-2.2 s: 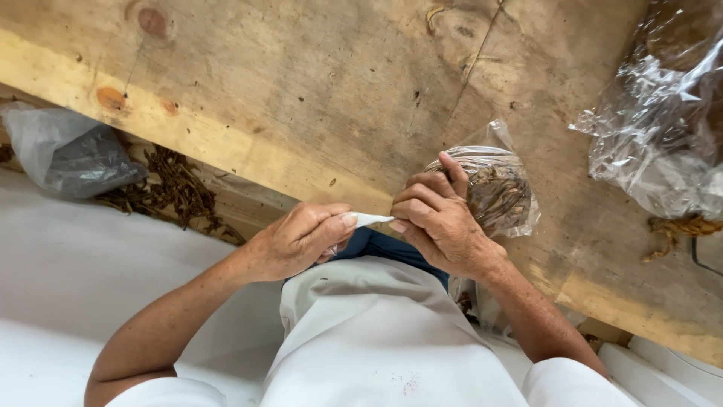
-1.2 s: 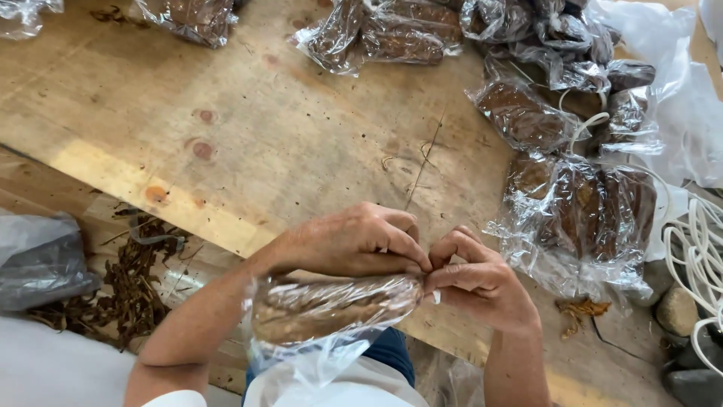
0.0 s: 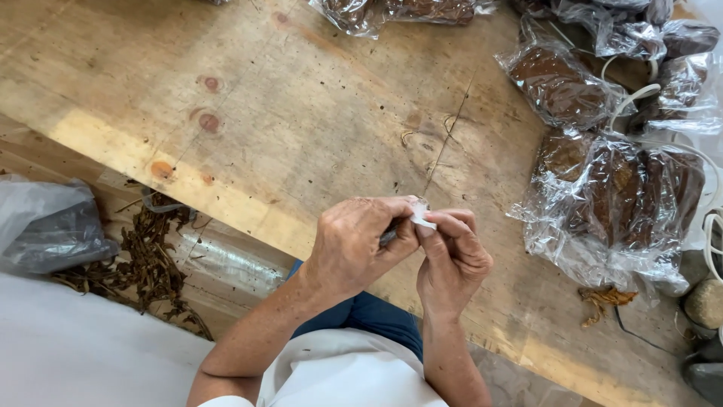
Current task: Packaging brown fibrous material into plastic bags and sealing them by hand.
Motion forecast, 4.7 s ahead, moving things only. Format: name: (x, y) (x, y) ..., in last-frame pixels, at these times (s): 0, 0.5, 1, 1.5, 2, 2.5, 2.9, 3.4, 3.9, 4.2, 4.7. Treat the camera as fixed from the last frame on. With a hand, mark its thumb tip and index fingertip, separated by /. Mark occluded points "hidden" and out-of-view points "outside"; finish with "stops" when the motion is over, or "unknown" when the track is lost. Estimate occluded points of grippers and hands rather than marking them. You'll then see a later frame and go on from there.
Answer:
clear bag of light brown fibers: (391, 234) (383, 245) (335, 231) (369, 252) (279, 94) outside stops
clear bag with flat brown fiber slab: (556, 85) (556, 85) (556, 85) (556, 85) (564, 68) (566, 70) (483, 169) (463, 175) (441, 212) (436, 220) (440, 221)
left hand: (411, 216)/(413, 214) (394, 230)/(391, 214) (240, 204)/(236, 208) (332, 241)/(322, 215) (240, 95)/(235, 88) (436, 88)/(427, 32) (493, 63)/(497, 56) (473, 157)/(438, 135) (377, 178)/(371, 184) (394, 199)/(370, 197) (363, 170)/(372, 186)
right hand: (420, 223)/(428, 214) (396, 218)/(390, 209) (327, 238)/(318, 199) (426, 162)/(437, 132) (519, 78)/(562, 45) (595, 58)/(579, 77) (482, 169)/(478, 165) (458, 193)/(462, 180) (403, 264)/(425, 210) (447, 260)/(468, 232) (472, 270)/(494, 250)

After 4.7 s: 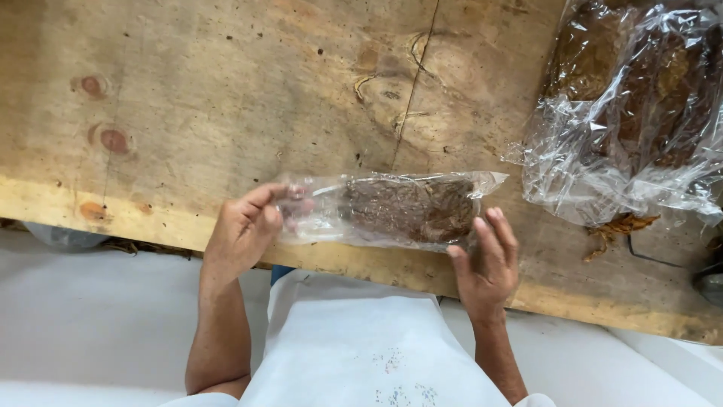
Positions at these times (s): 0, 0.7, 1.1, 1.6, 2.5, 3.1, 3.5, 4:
clear bag with flat brown fiber slab: (404, 209) (430, 198) (428, 200) (420, 201) (421, 192) (419, 249) (429, 246) (423, 237)
left hand: (282, 207)/(311, 199) (365, 304)/(393, 222) (311, 199)/(332, 190) (411, 260)/(400, 176) (373, 239)/(369, 153) (356, 275)/(342, 220) (324, 262)/(334, 250) (307, 263)/(319, 253)
right hand: (450, 244)/(474, 221) (445, 237)/(461, 219) (385, 208)/(396, 163) (380, 177)/(383, 134) (350, 191)/(374, 134) (338, 270)/(346, 218) (337, 286)/(338, 229) (325, 286)/(315, 243)

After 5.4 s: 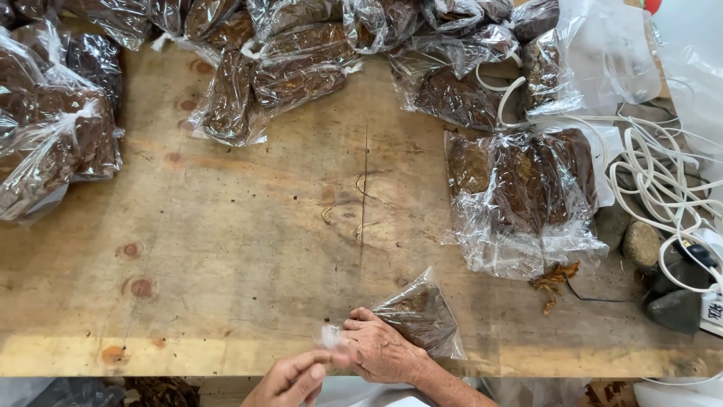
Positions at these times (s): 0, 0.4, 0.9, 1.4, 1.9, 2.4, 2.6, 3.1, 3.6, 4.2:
clear bag with flat brown fiber slab: (418, 320) (419, 317) (429, 290) (246, 350) (323, 371) (313, 281) (301, 281) (301, 277) (318, 277) (322, 265)
left hand: (324, 364)/(347, 366) (326, 353)/(307, 358) (316, 344)/(339, 340) (335, 298)/(343, 304) (361, 332)/(374, 332) (350, 298)/(355, 285) (352, 300)/(349, 285) (358, 302)/(359, 298) (345, 312)/(343, 307) (314, 327)/(316, 323)
right hand: (335, 354)/(343, 354) (330, 356)/(354, 354) (348, 320)/(350, 316) (353, 401)/(343, 401) (359, 350)/(359, 353) (367, 299)/(365, 281) (371, 287)/(368, 277) (374, 290)/(372, 282) (357, 322)/(355, 314) (323, 331)/(330, 293)

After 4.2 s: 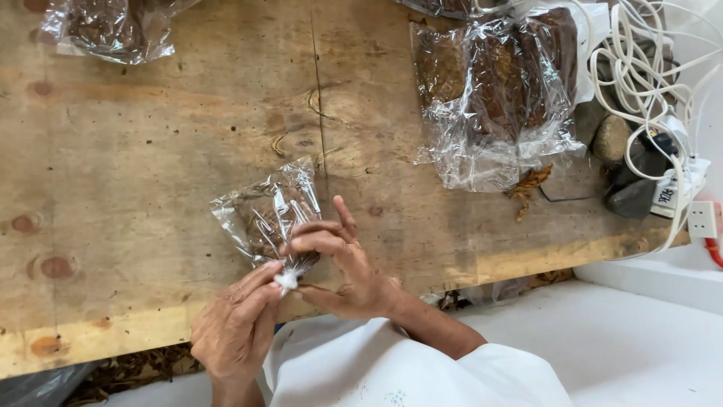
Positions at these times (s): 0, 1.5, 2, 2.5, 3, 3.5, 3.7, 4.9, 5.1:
clear bag with flat brown fiber slab: (275, 217) (163, 179) hidden hidden hidden hidden hidden hidden hidden
clear bag with dark brown fiber clump: outside outside outside outside outside outside outside (320, 295) (342, 267)
clear bag of golden brown fibers: (441, 77) (427, 81) (348, 87) (314, 79) stops
wide clear bag of brown fibers: (495, 88) (471, 101) (379, 119) (353, 113) stops
clear bag with brown fiber roll: (530, 79) (509, 89) (435, 107) (408, 129) stops
slim clear bag of brown fibers: hidden hidden (517, 62) (494, 69) (451, 110) (444, 110) stops
clear bag of reddish brown fibers: (557, 59) (557, 59) (557, 59) (539, 84) (487, 131) (490, 119) stops
left hand: (278, 291)/(279, 287) (76, 226)/(70, 192) (51, 262)/(74, 224) (214, 300)/(228, 272) (248, 296)/(258, 271) (274, 300)/(280, 275) (288, 302)/(286, 265) (112, 291)/(133, 294) (91, 374)/(80, 313)
right hand: (290, 289)/(291, 248) (445, 120)/(477, 80) (400, 141)/(416, 89) (472, 95)/(507, 65) (487, 72)/(497, 51) outside outside (324, 271)/(312, 266) (337, 260)/(323, 258)

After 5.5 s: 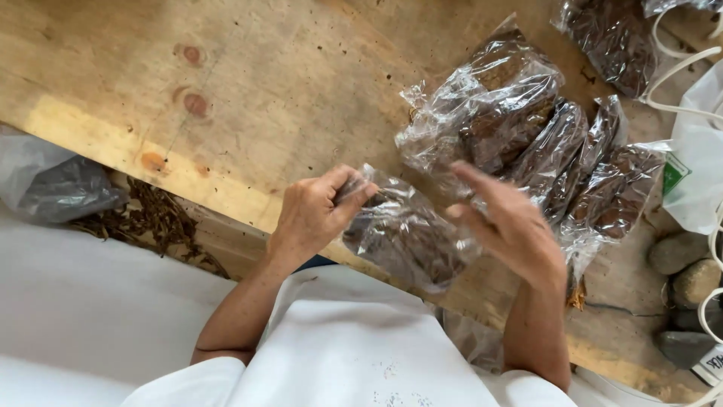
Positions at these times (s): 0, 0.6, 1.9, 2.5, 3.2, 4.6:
clear bag with dark brown fiber clump: (407, 240) (415, 229) (415, 229) (443, 247) (454, 255) (391, 196)
left hand: (373, 188)/(356, 192) (296, 174)/(293, 181) (344, 266)/(333, 253) (324, 258)/(300, 261) (348, 281)/(317, 278) (403, 272)/(435, 272)
right hand: (451, 220)/(452, 179) (331, 236)/(356, 177) (323, 263)/(323, 235) (338, 272)/(361, 273) (343, 281)/(363, 277) (441, 257)/(439, 239)

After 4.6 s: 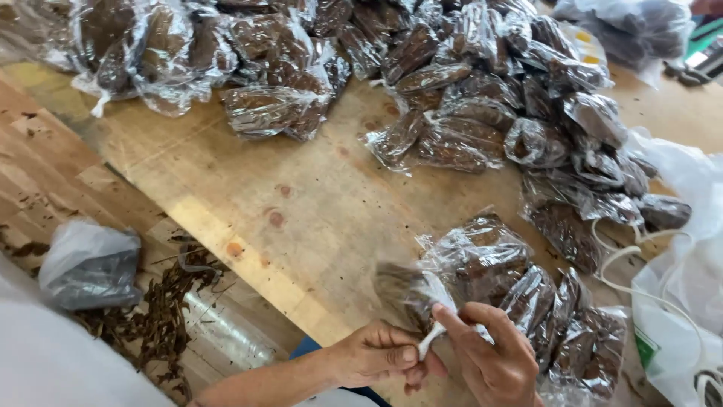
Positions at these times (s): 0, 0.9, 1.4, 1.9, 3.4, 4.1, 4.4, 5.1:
clear bag with dark brown fiber clump: (409, 294) (470, 326) (452, 318) (450, 304) (434, 275) (379, 290) (379, 301) hidden
clear bag with brown fiber roll: (528, 303) (528, 303) (528, 303) (528, 303) (528, 303) (528, 303) (528, 303) (496, 286)
left hand: (412, 358)/(436, 365) (459, 332)/(467, 320) (442, 322)/(453, 307) (442, 322)/(442, 300) (421, 306)/(425, 298) (339, 268)/(338, 265) (355, 329)/(371, 280) (293, 106)/(324, 106)
right hand: (442, 334)/(441, 314) (456, 342)/(451, 332) (456, 324)/(457, 303) (454, 320)/(454, 309) (426, 306)/(419, 302) (377, 323)/(384, 304) (369, 337)/(383, 299) (494, 319)/(496, 295)

